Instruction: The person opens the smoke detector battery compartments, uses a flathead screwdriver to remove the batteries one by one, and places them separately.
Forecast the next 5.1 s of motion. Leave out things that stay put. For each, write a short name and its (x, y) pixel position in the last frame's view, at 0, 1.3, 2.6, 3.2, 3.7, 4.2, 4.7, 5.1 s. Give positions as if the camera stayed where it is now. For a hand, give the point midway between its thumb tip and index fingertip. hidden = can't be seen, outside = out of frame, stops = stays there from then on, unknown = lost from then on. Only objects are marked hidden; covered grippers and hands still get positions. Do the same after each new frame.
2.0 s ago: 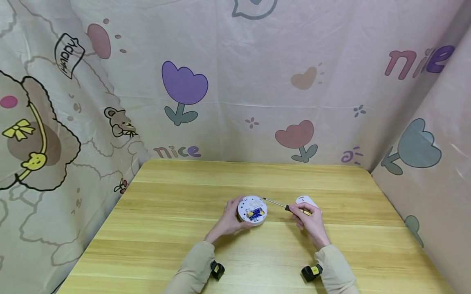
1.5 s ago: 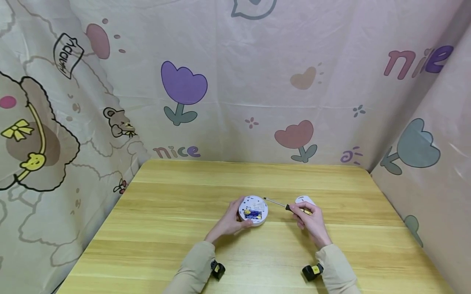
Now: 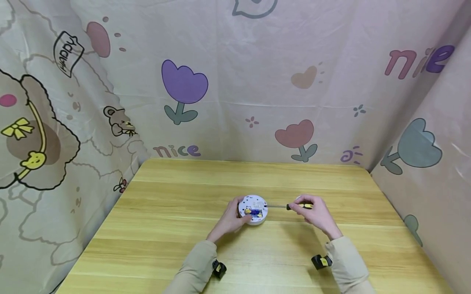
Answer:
black and yellow screwdriver: (289, 207) (282, 210) (277, 210) (283, 209) (287, 210) stops
right hand: (288, 209) (279, 211) (274, 211) (281, 210) (286, 212) stops

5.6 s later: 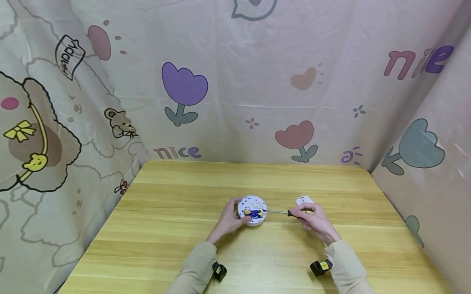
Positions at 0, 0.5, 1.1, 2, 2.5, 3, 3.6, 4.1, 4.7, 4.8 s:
black and yellow screwdriver: (290, 213) (289, 216) (287, 214) (285, 211) (283, 211) (282, 212) (283, 212) (281, 213) (278, 208) (278, 208)
right hand: (290, 215) (291, 215) (289, 212) (285, 213) (282, 215) (281, 215) (280, 216) (280, 218) (280, 215) (280, 213)

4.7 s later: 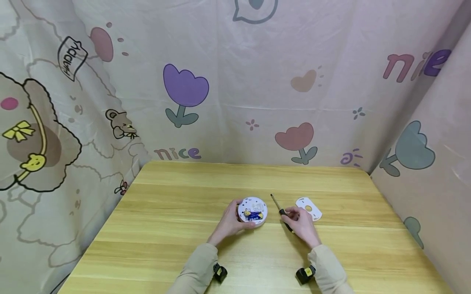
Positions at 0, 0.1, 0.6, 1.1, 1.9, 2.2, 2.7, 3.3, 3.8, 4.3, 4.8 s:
right hand: (280, 216) (280, 214) (270, 211) (259, 216) (256, 219) (255, 219) (255, 220) (253, 220) (253, 219) (257, 217) (262, 214)

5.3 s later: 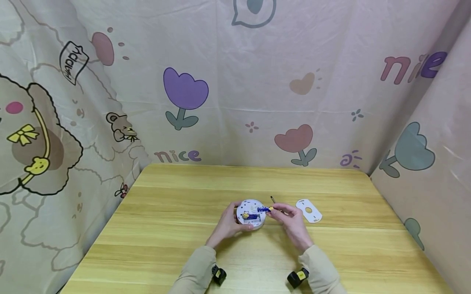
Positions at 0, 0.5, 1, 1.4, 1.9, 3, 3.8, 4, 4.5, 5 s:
blue and yellow battery: (265, 210) (271, 205) (280, 201) (286, 201) (289, 204) (288, 208) stops
right hand: (267, 212) (274, 209) (284, 206) (287, 205) (289, 208) (288, 214) (288, 216) (288, 216) (288, 217) (282, 208)

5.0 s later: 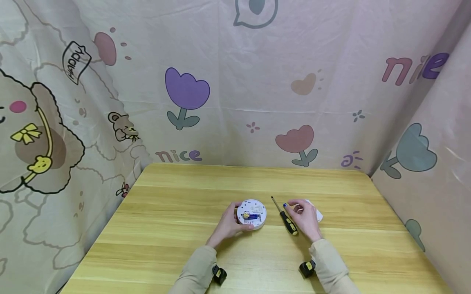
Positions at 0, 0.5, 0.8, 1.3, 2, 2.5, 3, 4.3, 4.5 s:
right hand: (283, 208) (275, 210) (267, 213) (254, 218) (250, 220) (248, 221) (247, 222) (249, 218) (249, 218)

